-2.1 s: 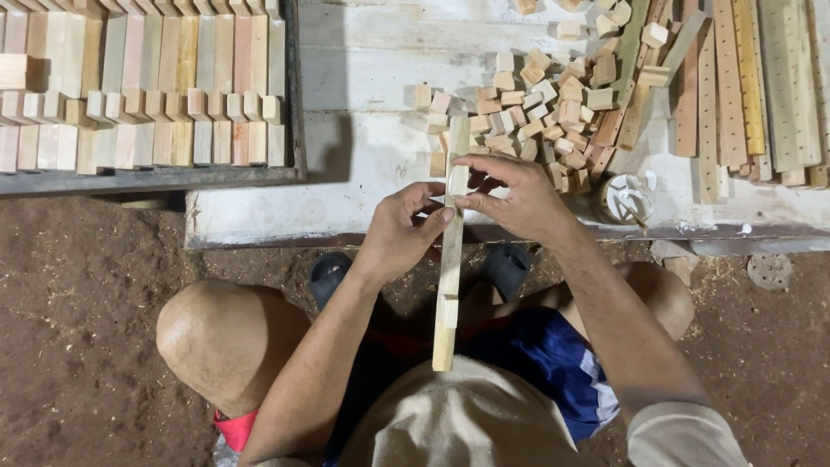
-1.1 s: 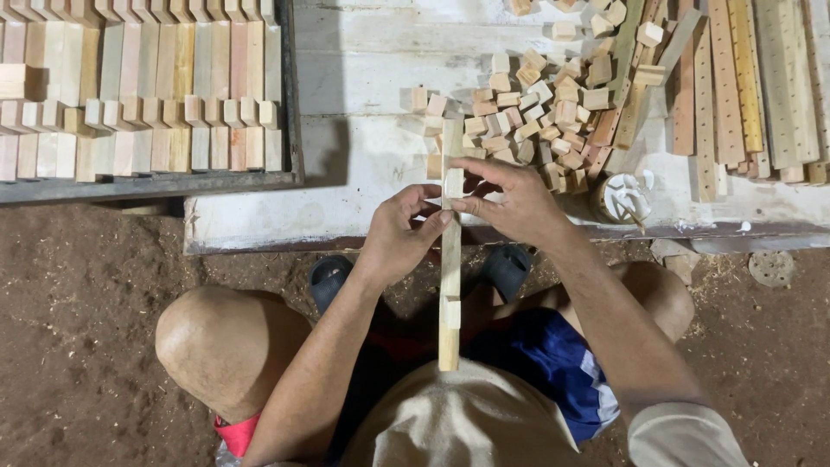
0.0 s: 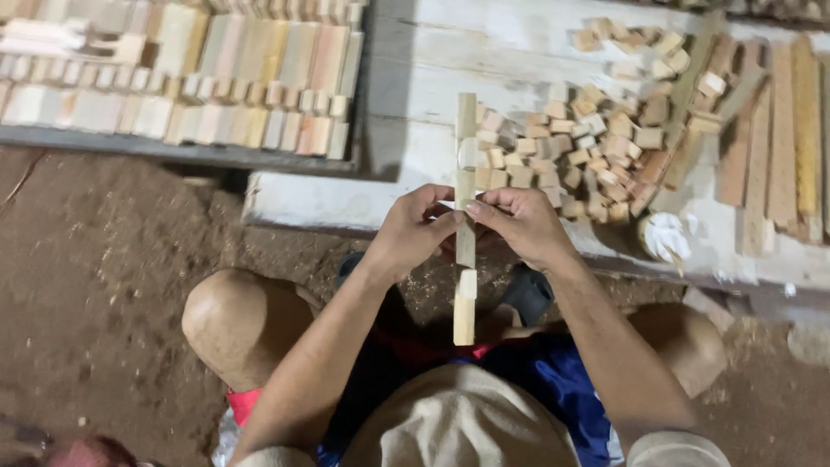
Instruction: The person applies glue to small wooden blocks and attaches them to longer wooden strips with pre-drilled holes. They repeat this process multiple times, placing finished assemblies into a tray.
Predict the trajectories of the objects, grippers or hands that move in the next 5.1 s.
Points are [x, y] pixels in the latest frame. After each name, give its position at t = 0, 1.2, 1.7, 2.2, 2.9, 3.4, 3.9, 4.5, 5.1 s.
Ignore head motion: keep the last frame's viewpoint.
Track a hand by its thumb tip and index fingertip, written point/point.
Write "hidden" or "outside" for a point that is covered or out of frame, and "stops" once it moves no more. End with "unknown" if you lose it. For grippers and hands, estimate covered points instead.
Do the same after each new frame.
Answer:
wooden strip with two glued blocks: [466, 218] outside outside outside outside hidden hidden hidden hidden
left hand: [463, 210]/[459, 198] [60, 49]/[7, 29] [55, 71]/outside [38, 65]/outside [41, 12]/outside [380, 67]/[383, 41] [529, 155]/[540, 134] [574, 191]/[584, 158] [564, 189]/[563, 163]
right hand: [468, 201]/[469, 206] [162, 39]/[171, 22] [65, 8]/outside [47, 11]/outside outside [402, 68]/[391, 75] [596, 141]/[571, 134] [674, 201]/[670, 188] [615, 181]/[609, 175]

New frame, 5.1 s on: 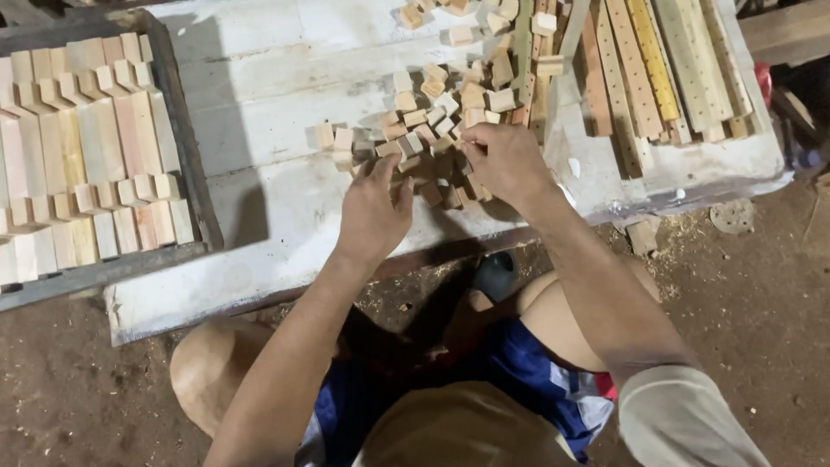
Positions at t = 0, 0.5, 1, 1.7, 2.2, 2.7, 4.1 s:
small pale wooden block: hidden hidden hidden [394, 152] [378, 167] [385, 174] [386, 224]
left hand: [412, 186]/[403, 160] [402, 163]/[396, 140] [399, 168]/[393, 142] [395, 157]/[390, 145] [390, 183]/[376, 154] [393, 190]/[378, 165] [387, 240]/[382, 213]
right hand: [464, 156]/[458, 151] [472, 117]/[425, 77] [449, 119]/[434, 88] [404, 169]/[391, 147] [500, 124]/[492, 129] [508, 135]/[501, 132] [414, 243]/[427, 223]

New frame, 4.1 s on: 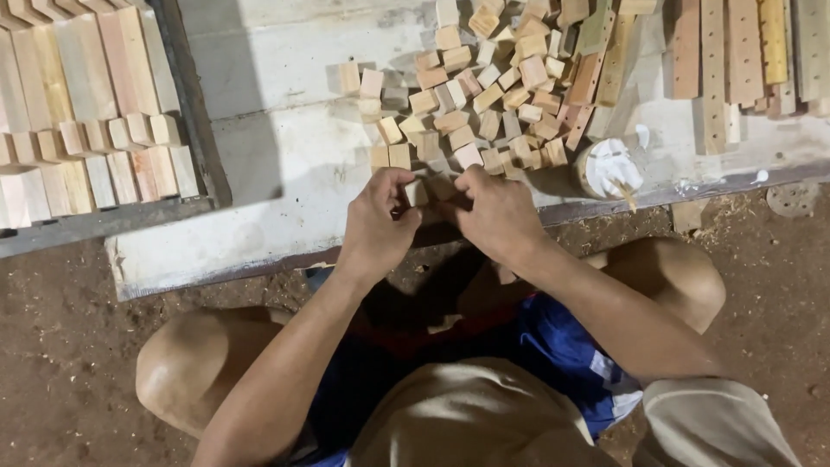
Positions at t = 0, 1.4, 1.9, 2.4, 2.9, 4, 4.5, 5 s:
small pale wooden block: [416, 193] [410, 178] [400, 188] [429, 200] [458, 193] [564, 194] [565, 192] [575, 190]
small pinkish wooden block: [442, 188] [435, 175] [425, 188] [452, 195] [485, 192] stops
thin glue applicator stick: [628, 196] [628, 196] [628, 196] [628, 196] hidden [624, 177] [635, 173] [642, 175]
left hand: [417, 212]/[413, 179] [438, 184]/[426, 163] [422, 194]/[409, 169] [439, 218]/[432, 185] [457, 209]/[455, 172] [565, 213]/[562, 179] [564, 212]/[561, 177] [575, 207]/[569, 171]
right hand: [444, 214]/[461, 191] [440, 198]/[444, 169] [472, 172]/[478, 142] [466, 203]/[441, 177] [511, 192]/[498, 171] [642, 193]/[628, 201] [651, 196]/[634, 208] [657, 203]/[643, 202]

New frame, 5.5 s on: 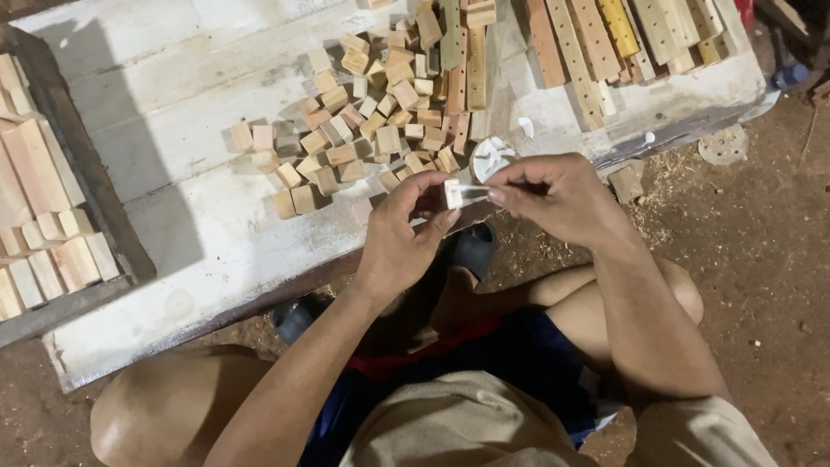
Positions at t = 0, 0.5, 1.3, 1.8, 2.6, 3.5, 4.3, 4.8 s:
small pale wooden block: [453, 195] [445, 194] [328, 232] hidden hidden hidden hidden hidden
small pinkish wooden block: [362, 210] [362, 210] [362, 210] [350, 217] [375, 212] [369, 219] [367, 218] [399, 208]
thin glue applicator stick: [477, 189] [471, 194] [400, 209] [398, 197] [420, 206] [411, 212] [413, 206] [521, 180]
left hand: [454, 211]/[443, 178] [449, 209]/[439, 177] [336, 242]/[316, 219] [366, 238]/[345, 203] [389, 226]/[376, 188] [383, 230]/[373, 194] [381, 229]/[371, 190] [406, 224]/[391, 189]
right hand: [498, 198]/[488, 198] [491, 203]/[481, 199] [417, 218]/[410, 213] [412, 207]/[409, 206] [432, 215]/[424, 211] [425, 211]/[420, 216] [421, 210]/[413, 212] [529, 162]/[523, 159]

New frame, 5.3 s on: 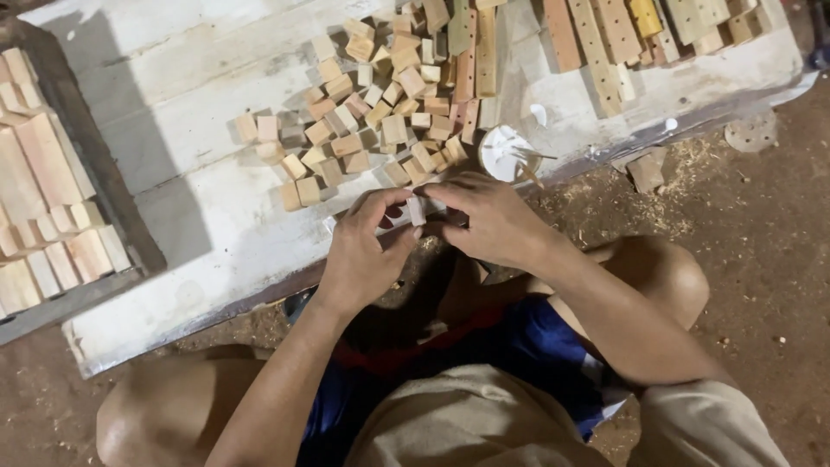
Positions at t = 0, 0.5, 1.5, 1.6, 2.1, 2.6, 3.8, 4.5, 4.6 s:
small pinkish wooden block: [416, 210] [381, 214] hidden hidden hidden hidden hidden hidden hidden
greenish drilled wooden strips: [459, 27] [459, 27] [459, 27] [459, 27] outside outside [174, 176] [172, 160] [198, 182]
left hand: [417, 230]/[408, 194] [331, 216]/[319, 182] [466, 136]/[460, 109] [468, 119]/[464, 94] [465, 56]/[438, 53] [456, 96]/[449, 72] [225, 256]/[227, 245] [257, 263]/[225, 262] [252, 246]/[205, 233]
right hand: [446, 218]/[420, 191] [387, 236]/[380, 206] [492, 49]/[505, 60] [493, 49]/[502, 63] [531, 46]/[525, 53] [523, 31]/[527, 46] [206, 202]/[226, 221] [224, 215]/[241, 233] [260, 196]/[261, 198]

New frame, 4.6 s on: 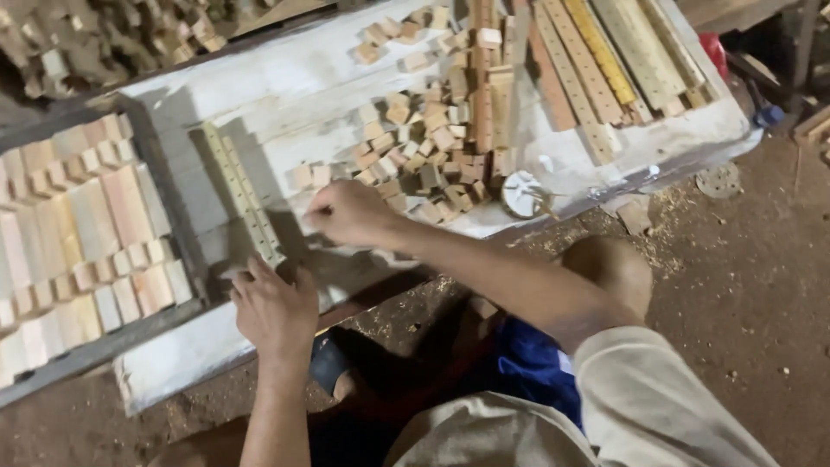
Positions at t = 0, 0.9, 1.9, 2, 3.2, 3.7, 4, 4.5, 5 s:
plain grey wooden strip: [520, 61] [520, 61] [517, 72] [511, 76] [524, 81] [515, 80] [389, 148] [287, 205] [289, 205]
reddish drilled wooden strip: [482, 78] [482, 78] [480, 60] [480, 62] [491, 58] [464, 52] [317, 122] [210, 222] [219, 232]
pale yellow drilled wooden strip: [669, 5] [669, 5] [669, 5] [669, 5] outside [540, 25] [320, 137] [152, 242] [174, 239]
peach drilled wooden strip: hidden [516, 93] [516, 93] [516, 93] [513, 88] [505, 79] [368, 154] [254, 200] [261, 202]
small tan wooden block: [501, 75] [483, 80] [469, 70] [469, 70] hidden hidden hidden hidden hidden
left hand: [300, 274]/[259, 263] [503, 134]/[477, 108] [484, 109]/[485, 123] [501, 113]/[484, 113] [510, 103]/[494, 117] [482, 138]/[466, 152] [371, 220]/[365, 234] [280, 299]/[270, 314] [281, 300]/[259, 309]
right hand: [316, 226]/[313, 230] [499, 72]/[495, 70] [512, 88]/[519, 110] [511, 109]/[510, 120] [504, 82]/[518, 102] [504, 78]/[522, 101] [363, 158]/[396, 171] [266, 223]/[307, 225] [279, 233]/[307, 235]

